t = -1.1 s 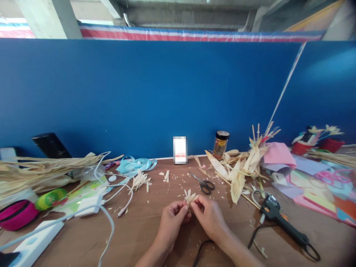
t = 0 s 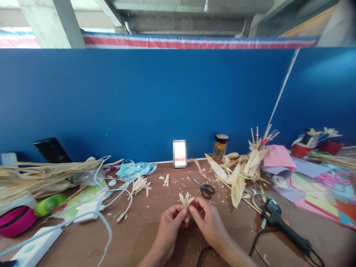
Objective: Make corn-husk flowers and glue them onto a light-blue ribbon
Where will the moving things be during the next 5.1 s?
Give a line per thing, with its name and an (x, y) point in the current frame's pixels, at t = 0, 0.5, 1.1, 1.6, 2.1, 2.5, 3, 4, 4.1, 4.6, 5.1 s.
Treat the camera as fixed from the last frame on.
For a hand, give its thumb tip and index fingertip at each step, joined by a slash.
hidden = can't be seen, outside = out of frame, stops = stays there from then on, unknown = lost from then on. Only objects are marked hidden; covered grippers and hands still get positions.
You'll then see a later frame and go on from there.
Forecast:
small corn-husk flower: (186, 202) (188, 204) (184, 202) (184, 203) (186, 206) (186, 206) (186, 204) (181, 202) (179, 201) (178, 197) (181, 198)
left hand: (188, 209)/(190, 213) (190, 210)/(192, 215) (185, 208)/(189, 212) (185, 209)/(189, 213) (186, 211)/(188, 212) (188, 213)/(191, 208) (186, 211)/(189, 207) (182, 211)/(184, 209) (182, 208)/(183, 207) (181, 206)/(184, 205) (182, 206)/(186, 207)
right hand: (192, 207)/(190, 208) (195, 205)/(192, 201) (191, 211)/(188, 211) (191, 209)/(192, 203) (189, 210)/(187, 213) (191, 209)/(188, 214) (189, 208)/(187, 211) (187, 214)/(181, 206) (188, 213)/(181, 206) (187, 211)/(181, 203) (193, 205)/(190, 199)

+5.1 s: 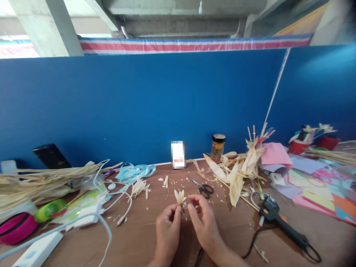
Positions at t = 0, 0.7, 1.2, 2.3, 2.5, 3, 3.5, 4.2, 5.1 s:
small corn-husk flower: (180, 199) (185, 201) (183, 201) (187, 203) (187, 203) (189, 208) (184, 205) (185, 207) (183, 202)
left hand: (181, 207)/(185, 208) (185, 211)/(189, 212) (184, 209)/(186, 213) (185, 213)/(189, 213) (185, 214)/(187, 213) (186, 216)/(188, 212) (183, 210)/(186, 207) (181, 211)/(185, 208) (184, 209)/(188, 210)
right hand: (191, 205)/(188, 199) (193, 202)/(191, 205) (193, 209)/(190, 210) (195, 208)/(191, 208) (192, 212)/(189, 215) (188, 220)/(183, 220) (191, 212)/(189, 203) (196, 204)/(195, 207) (186, 210)/(186, 211)

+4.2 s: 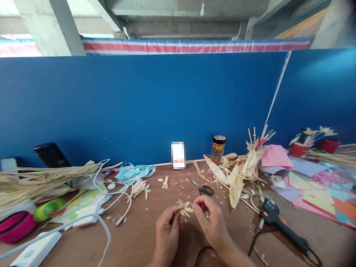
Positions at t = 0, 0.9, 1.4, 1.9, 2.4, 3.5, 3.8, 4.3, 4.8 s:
small corn-husk flower: (185, 208) (183, 203) (187, 200) (184, 204) (184, 204) (181, 207) (181, 206) (183, 206) (186, 203)
left hand: (180, 212)/(184, 209) (184, 210)/(188, 211) (181, 210)/(180, 203) (182, 210)/(183, 208) (180, 209)/(183, 210) (183, 214)/(185, 214) (182, 216)/(185, 215) (182, 218)/(187, 220) (182, 218)/(186, 211)
right hand: (196, 205)/(195, 208) (185, 211)/(185, 212) (188, 206)/(188, 207) (188, 209)/(187, 213) (189, 210)/(188, 216) (189, 212)/(187, 215) (188, 212)/(186, 215) (188, 210)/(187, 217) (190, 206)/(188, 212)

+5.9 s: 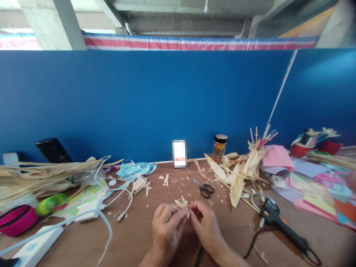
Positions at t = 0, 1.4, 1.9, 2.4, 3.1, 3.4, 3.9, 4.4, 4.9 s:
small corn-husk flower: (184, 205) (186, 210) (186, 208) (186, 210) (186, 207) (186, 207) (186, 210) (187, 212) (187, 214)
left hand: (182, 214)/(189, 213) (184, 211)/(181, 193) (180, 205)/(181, 197) (181, 204)/(182, 210) (182, 202)/(183, 207) (182, 204)/(184, 208) (182, 204)/(185, 203) (183, 210)/(187, 212) (183, 210)/(187, 214)
right hand: (188, 209)/(187, 215) (190, 209)/(187, 212) (190, 208)/(187, 213) (188, 211)/(186, 217) (188, 208)/(187, 213) (188, 209)/(187, 214) (188, 213)/(188, 218) (189, 214)/(190, 220) (189, 216)/(192, 223)

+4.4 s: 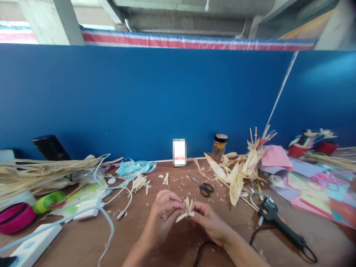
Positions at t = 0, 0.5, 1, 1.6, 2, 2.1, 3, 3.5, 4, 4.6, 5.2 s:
small corn-husk flower: (187, 211) (187, 212) (188, 203) (187, 205) (188, 207) (188, 207) (187, 205) stops
left hand: (184, 209)/(187, 211) (184, 209)/(188, 213) (179, 204)/(184, 200) (182, 207)/(186, 207) (182, 210)/(189, 209) (183, 210)/(189, 209) (187, 206)/(187, 213) (188, 207)/(188, 213) (187, 206)/(190, 211) (188, 207)/(188, 213) (188, 207)/(188, 214)
right hand: (189, 212)/(190, 218) (189, 215)/(192, 221) (191, 206)/(191, 211) (191, 206)/(190, 211) (190, 208)/(189, 213) (189, 207)/(188, 213) (190, 207)/(190, 213) (190, 208)/(188, 213) (190, 205)/(188, 210) (190, 207)/(188, 212) (189, 208)/(187, 213)

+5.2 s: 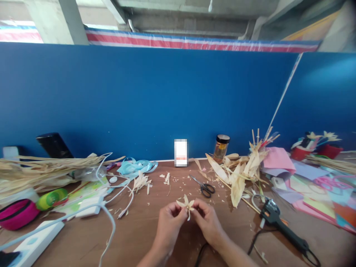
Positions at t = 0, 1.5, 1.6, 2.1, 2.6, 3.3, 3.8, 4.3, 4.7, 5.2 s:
small corn-husk flower: (187, 205) (189, 206) (188, 205) (190, 209) (182, 203) (187, 209) (187, 210) (188, 213) (189, 214) (190, 217)
left hand: (190, 207)/(189, 214) (193, 211)/(196, 215) (193, 211)/(195, 215) (195, 214)/(196, 222) (182, 207)/(184, 213) (188, 211)/(188, 218) (187, 211)/(187, 218) (186, 213)/(191, 214) (186, 214)/(192, 213) (189, 216)/(194, 215)
right hand: (190, 209)/(189, 213) (192, 207)/(193, 210) (193, 206)/(192, 211) (192, 209)/(192, 212) (196, 209)/(195, 209) (196, 210)/(198, 220) (196, 210)/(198, 221) (193, 211)/(190, 213) (192, 211)/(192, 215) (192, 215)/(192, 218)

